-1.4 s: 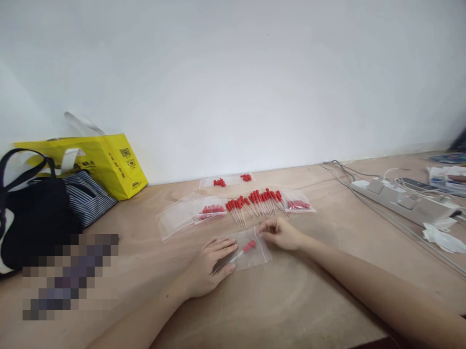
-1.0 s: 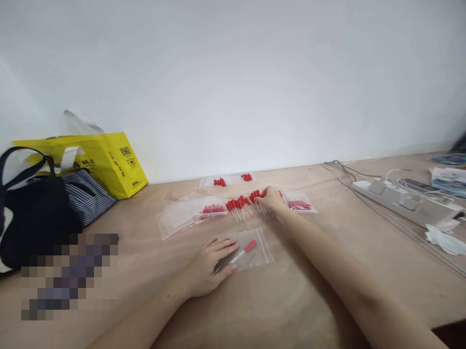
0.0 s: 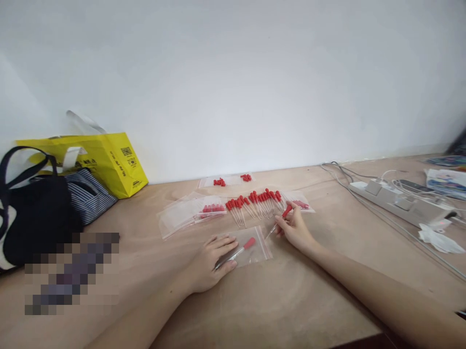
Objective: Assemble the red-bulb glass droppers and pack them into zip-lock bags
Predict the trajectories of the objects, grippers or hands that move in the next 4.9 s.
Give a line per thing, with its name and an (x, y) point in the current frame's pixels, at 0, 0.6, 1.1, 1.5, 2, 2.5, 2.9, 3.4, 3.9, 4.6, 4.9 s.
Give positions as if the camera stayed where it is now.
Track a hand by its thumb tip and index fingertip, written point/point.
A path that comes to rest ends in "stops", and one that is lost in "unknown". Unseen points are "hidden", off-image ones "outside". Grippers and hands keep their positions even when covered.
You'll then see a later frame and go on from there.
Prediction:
red-bulb glass dropper: (279, 221) (254, 241) (242, 250) stops
red-bulb glass dropper: hidden hidden hidden hidden (263, 205) (267, 199) (278, 220) (262, 235) (259, 237) (242, 251) (240, 249)
right hand: (275, 217)/(286, 201) (261, 239)/(259, 234) (254, 245)/(261, 236) (262, 213)/(262, 211) (254, 199)/(257, 198) (266, 198)/(268, 188) (279, 215)/(281, 204) (265, 234)/(269, 230) (264, 237)/(264, 228) (252, 247)/(260, 247) (253, 239)/(262, 244)

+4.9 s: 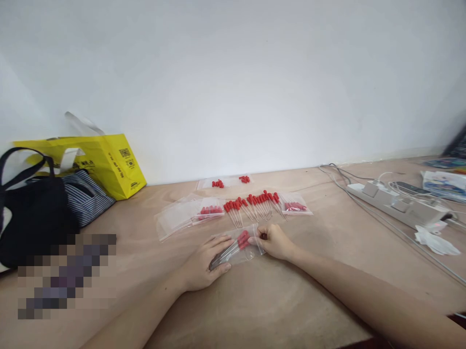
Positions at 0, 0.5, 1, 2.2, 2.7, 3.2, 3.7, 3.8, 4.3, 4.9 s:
red-bulb glass dropper: hidden (258, 206) (258, 201) (245, 248) (238, 253) stops
red-bulb glass dropper: hidden hidden hidden hidden hidden (280, 206) (280, 208) (280, 208) (278, 221) (256, 242)
right hand: (251, 241)/(260, 246) (252, 202)/(253, 200) (254, 198)/(255, 189) (258, 244)/(254, 243) (250, 249)/(254, 247) (274, 207)/(275, 206) (273, 203)/(273, 200) (273, 201)/(274, 198) (276, 212)/(280, 202) (263, 237)/(263, 232)

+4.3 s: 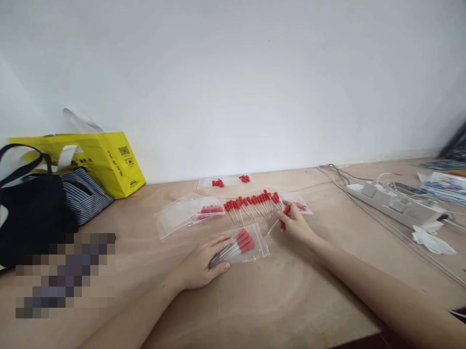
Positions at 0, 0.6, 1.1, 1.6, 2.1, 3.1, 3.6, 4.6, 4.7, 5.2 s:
clear zip-lock bag: (241, 246) (242, 245) (238, 247) (238, 245) (238, 248) (226, 236) (225, 238) stops
red-bulb glass dropper: (278, 221) (257, 241) (244, 256) (239, 252) (237, 256) hidden hidden hidden hidden hidden
left hand: (228, 265)/(234, 241) (226, 263)/(235, 241) (225, 263)/(235, 241) (224, 262)/(232, 238) (221, 259)/(234, 242) (215, 255)/(221, 254) (215, 256)/(222, 258) (221, 249)/(228, 249) stops
right hand: (276, 212)/(281, 201) (264, 237)/(264, 231) (258, 257)/(258, 253) (256, 248)/(257, 248) (264, 242)/(260, 238) (244, 241)/(241, 240) (244, 240)/(244, 239) (240, 242)/(240, 242) (238, 242)/(238, 242) (235, 246)/(234, 245)

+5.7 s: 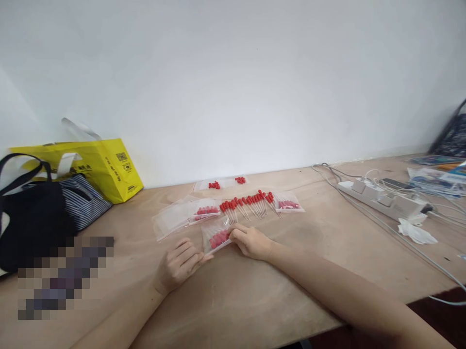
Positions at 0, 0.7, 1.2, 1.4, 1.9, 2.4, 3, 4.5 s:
clear zip-lock bag: (217, 236) (286, 194) (286, 199) stops
clear zip-lock bag: hidden hidden (175, 215) (175, 215) (171, 225) (203, 257) (218, 248) (233, 244)
red-bulb glass dropper: hidden hidden hidden (272, 205) (269, 205) (274, 207) (264, 221) (239, 248)
left hand: (208, 254)/(203, 262) (198, 231)/(199, 232) (189, 225)/(183, 221) (181, 227)/(175, 221) (176, 232)/(172, 246) (207, 292)/(218, 243) (241, 259)/(234, 228) (235, 258)/(238, 239)
right hand: (235, 239)/(231, 242) (296, 195)/(295, 196) (285, 201)/(286, 203) (270, 202)/(268, 199) (267, 199)/(267, 196) (270, 206)/(278, 186) (265, 213)/(271, 208) (251, 243)/(249, 242)

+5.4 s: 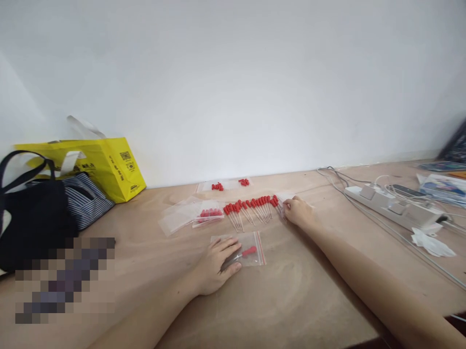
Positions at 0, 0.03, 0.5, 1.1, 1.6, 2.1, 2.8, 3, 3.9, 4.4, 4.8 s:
red-bulb glass dropper: hidden hidden (274, 208) (269, 208) (277, 217) (266, 229) (263, 230) (277, 228) (250, 251) (240, 252) (240, 252)
left hand: (240, 264)/(242, 246) (240, 264)/(242, 245) (240, 265)/(243, 246) (239, 264)/(242, 246) (231, 272)/(237, 248) (231, 268)/(238, 250) (232, 269)/(238, 250) (231, 269)/(239, 250) (232, 269)/(239, 249) (233, 269)/(239, 247) (229, 263)/(235, 243)
right hand: (285, 205)/(283, 206) (283, 204)/(283, 205) (275, 205)/(277, 207) (270, 206)/(271, 203) (272, 222)/(283, 199) (272, 225)/(279, 216) (273, 225)/(275, 225) (287, 226)/(289, 227) (261, 250)/(258, 246) (253, 247)/(255, 247) (265, 231)/(261, 234)

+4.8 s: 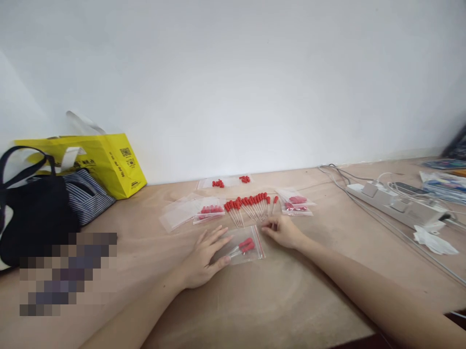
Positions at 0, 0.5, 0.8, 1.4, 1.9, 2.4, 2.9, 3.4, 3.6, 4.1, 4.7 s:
red-bulb glass dropper: (274, 207) (272, 205) (271, 207) (272, 228) (267, 237) (258, 240) (246, 251) (243, 252) stops
right hand: (266, 228)/(262, 230) (274, 207)/(274, 209) (275, 207)/(273, 209) (279, 224)/(276, 225) (275, 235)/(267, 235) (264, 241)/(264, 235) (258, 247)/(258, 240) (255, 252)/(254, 243) (253, 241)/(255, 239) (270, 205)/(270, 206) (271, 194)/(271, 194)

